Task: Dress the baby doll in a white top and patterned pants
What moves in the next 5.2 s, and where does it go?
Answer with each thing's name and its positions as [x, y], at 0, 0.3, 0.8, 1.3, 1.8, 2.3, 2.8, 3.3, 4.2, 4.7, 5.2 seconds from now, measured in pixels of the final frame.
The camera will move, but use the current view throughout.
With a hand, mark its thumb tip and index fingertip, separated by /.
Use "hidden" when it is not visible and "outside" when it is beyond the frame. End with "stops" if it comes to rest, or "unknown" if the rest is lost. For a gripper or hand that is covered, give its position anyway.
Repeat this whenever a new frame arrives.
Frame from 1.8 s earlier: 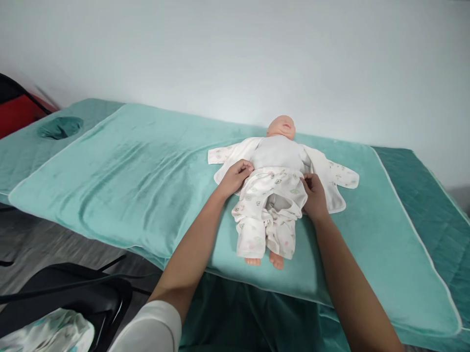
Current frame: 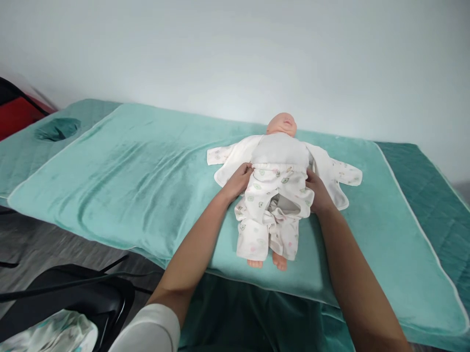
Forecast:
left hand: [257, 169]/[257, 172] [263, 170]/[265, 170] [261, 169]/[264, 169] [254, 171]/[254, 170] [260, 171]/[259, 169] [259, 159]/[253, 162] [264, 155]/[260, 156] [261, 145]/[257, 149] [260, 149]/[261, 151] [256, 159]/[253, 163] [257, 169]/[255, 164]
right hand: [291, 178]/[294, 173] [290, 182]/[290, 175] [292, 181]/[294, 174] [293, 176]/[299, 175] [297, 176]/[300, 171] [294, 167]/[299, 171] [297, 157]/[298, 159] [286, 162]/[296, 163] [296, 153]/[297, 152] [301, 163]/[303, 168] [297, 171]/[297, 171]

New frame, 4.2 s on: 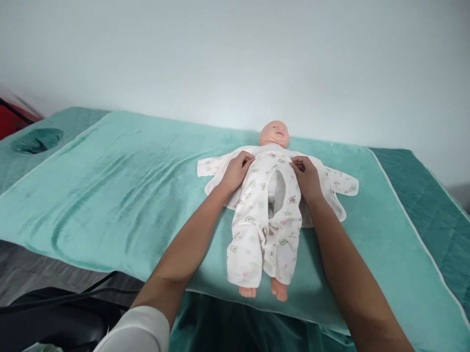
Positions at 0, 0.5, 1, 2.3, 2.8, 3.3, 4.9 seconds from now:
left hand: [253, 160]/[254, 163] [249, 171]/[246, 175] [249, 182]/[247, 176] [251, 184]/[256, 179] [250, 191]/[259, 181] [252, 185]/[258, 177] [252, 168]/[257, 168]
right hand: [290, 164]/[291, 163] [296, 174]/[298, 179] [292, 184]/[292, 183] unknown

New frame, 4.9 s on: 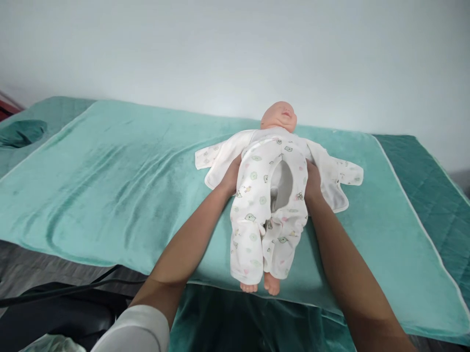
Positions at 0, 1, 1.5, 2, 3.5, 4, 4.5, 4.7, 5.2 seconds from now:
left hand: [253, 157]/[258, 158] [241, 150]/[245, 147] [263, 142]/[262, 143] [264, 133]/[259, 136] [236, 185]/[242, 181] [233, 188]/[240, 186] stops
right hand: [292, 163]/[286, 163] [297, 169]/[298, 156] [290, 146]/[289, 147] [280, 142]/[285, 146] unknown

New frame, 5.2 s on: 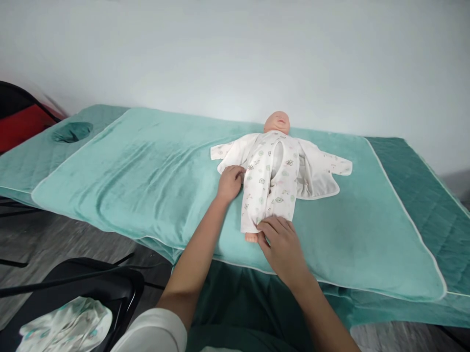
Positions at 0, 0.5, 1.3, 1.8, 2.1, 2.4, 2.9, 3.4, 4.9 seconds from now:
left hand: [240, 175]/[247, 174] [241, 175]/[247, 174] [244, 176]/[250, 175] [251, 190]/[260, 182] [254, 190]/[262, 179] [256, 188]/[264, 181] [255, 189]/[265, 176] [266, 187]/[267, 171] [228, 167]/[222, 162]
right hand: [262, 232]/[257, 234] [284, 237]/[281, 224] [287, 245]/[284, 243] [290, 182]/[297, 162] [293, 179]/[294, 166] [301, 156]/[299, 151] [292, 177]/[291, 167] [288, 196]/[283, 192] [321, 176]/[325, 178]

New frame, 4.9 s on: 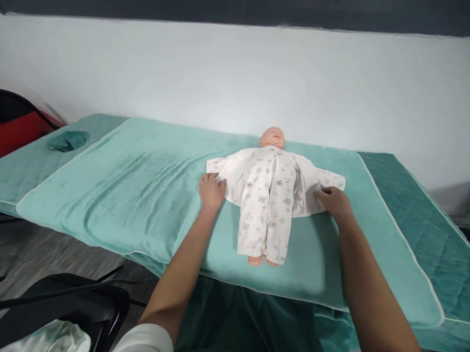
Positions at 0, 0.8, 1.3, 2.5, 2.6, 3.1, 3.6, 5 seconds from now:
white long-sleeved baby top: [273, 180] [270, 174] [268, 172] [269, 169] [269, 169] [270, 171] stops
left hand: [224, 180]/[218, 175] [270, 195]/[268, 199] [264, 150]/[269, 150] [274, 144]/[274, 145] [275, 144]/[275, 146] [271, 150]/[274, 150] [269, 151]/[276, 150] [273, 162]/[271, 163]
right hand: [315, 191]/[320, 194] [291, 162]/[290, 164] [277, 148]/[279, 154] [272, 149]/[274, 149] [272, 151]/[273, 150] [272, 155]/[274, 151] [277, 151]/[272, 156] [276, 162]/[278, 167]

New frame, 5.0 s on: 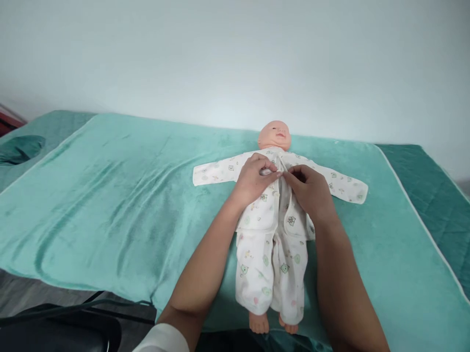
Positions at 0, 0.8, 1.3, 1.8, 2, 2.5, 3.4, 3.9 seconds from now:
left hand: [279, 173]/[277, 174] [277, 172]/[280, 176] [275, 175]/[276, 176] [273, 171]/[287, 158] [272, 171]/[284, 154] [272, 171]/[279, 167] [281, 194]/[276, 196] [281, 196]/[274, 194]
right hand: [284, 173]/[286, 178] [279, 178]/[283, 172] [276, 184]/[281, 172] [278, 198]/[290, 200] [284, 197]/[289, 205] [285, 191]/[288, 199] [283, 191]/[283, 192] [278, 202]/[279, 196]

